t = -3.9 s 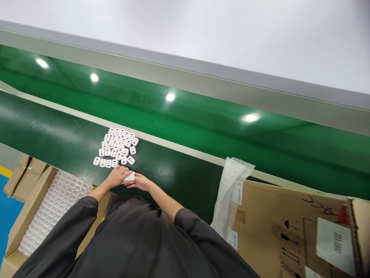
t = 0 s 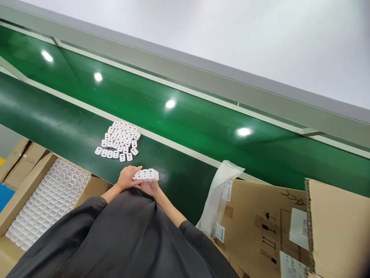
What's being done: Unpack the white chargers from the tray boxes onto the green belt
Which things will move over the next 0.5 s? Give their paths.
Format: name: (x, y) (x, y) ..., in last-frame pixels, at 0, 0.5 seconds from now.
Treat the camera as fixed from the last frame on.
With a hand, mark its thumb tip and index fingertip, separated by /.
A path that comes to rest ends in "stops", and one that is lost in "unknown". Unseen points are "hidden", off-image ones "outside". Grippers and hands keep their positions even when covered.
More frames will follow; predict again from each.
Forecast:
bunch of white chargers: (145, 175) (138, 173)
left hand: (142, 181)/(142, 168) (134, 178)/(133, 168)
right hand: (148, 174)/(138, 173) (140, 174)/(136, 170)

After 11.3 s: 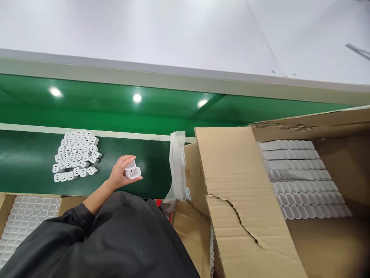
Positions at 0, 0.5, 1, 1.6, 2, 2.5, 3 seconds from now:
pair of white chargers: (132, 170) (122, 174) (110, 171) (99, 167) (100, 166) (98, 162) (95, 157)
pair of white chargers: hidden (136, 183) (117, 173) (123, 175) (121, 174) (118, 171) (102, 149)
left hand: (141, 177)/(134, 160) (122, 164)/(126, 170) unknown

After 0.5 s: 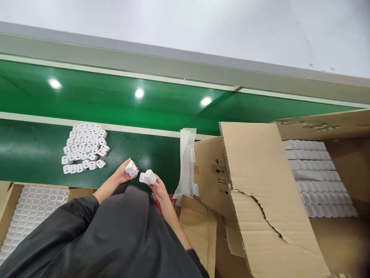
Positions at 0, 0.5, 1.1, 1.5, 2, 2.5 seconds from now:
pair of white chargers: (131, 168) (119, 165) (107, 161) (108, 159) (106, 155) (104, 151)
pair of white chargers: (148, 178) (128, 167) (134, 169) (131, 168) (128, 165) (112, 142)
right hand: (149, 181)/(150, 175) (132, 169)/(131, 163) (142, 170)/(139, 161) (141, 168)/(137, 159) (130, 168)/(126, 159) (113, 148)/(114, 138)

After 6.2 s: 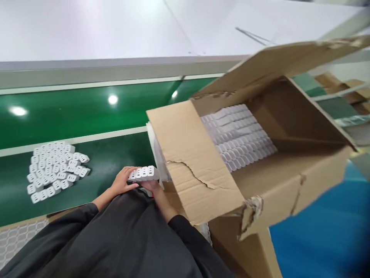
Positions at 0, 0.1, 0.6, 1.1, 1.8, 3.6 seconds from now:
bunch of white chargers: (143, 174) (134, 171) (113, 174) (127, 161) (114, 158) (97, 153)
left hand: (137, 184)/(137, 168) (131, 179)/(129, 165) (110, 179)/(107, 171) (110, 159)/(108, 151) (102, 158)/(102, 143) (133, 170)/(137, 165)

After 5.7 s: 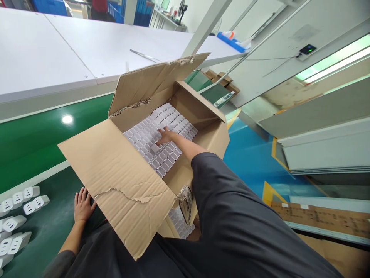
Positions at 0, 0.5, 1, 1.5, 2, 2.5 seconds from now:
bunch of white chargers: (158, 144) (221, 261) (87, 217) (54, 219) (63, 210) (61, 218)
left hand: (94, 200)/(93, 193) (95, 196)/(93, 188) (83, 225)/(81, 208) (52, 227)/(48, 216) (47, 221)/(46, 211) (63, 225)/(59, 208)
right hand: (157, 143)/(158, 129) outside/(207, 268) (77, 214)/(73, 210) (56, 219)/(54, 217) (63, 209)/(63, 206) (58, 222)/(57, 217)

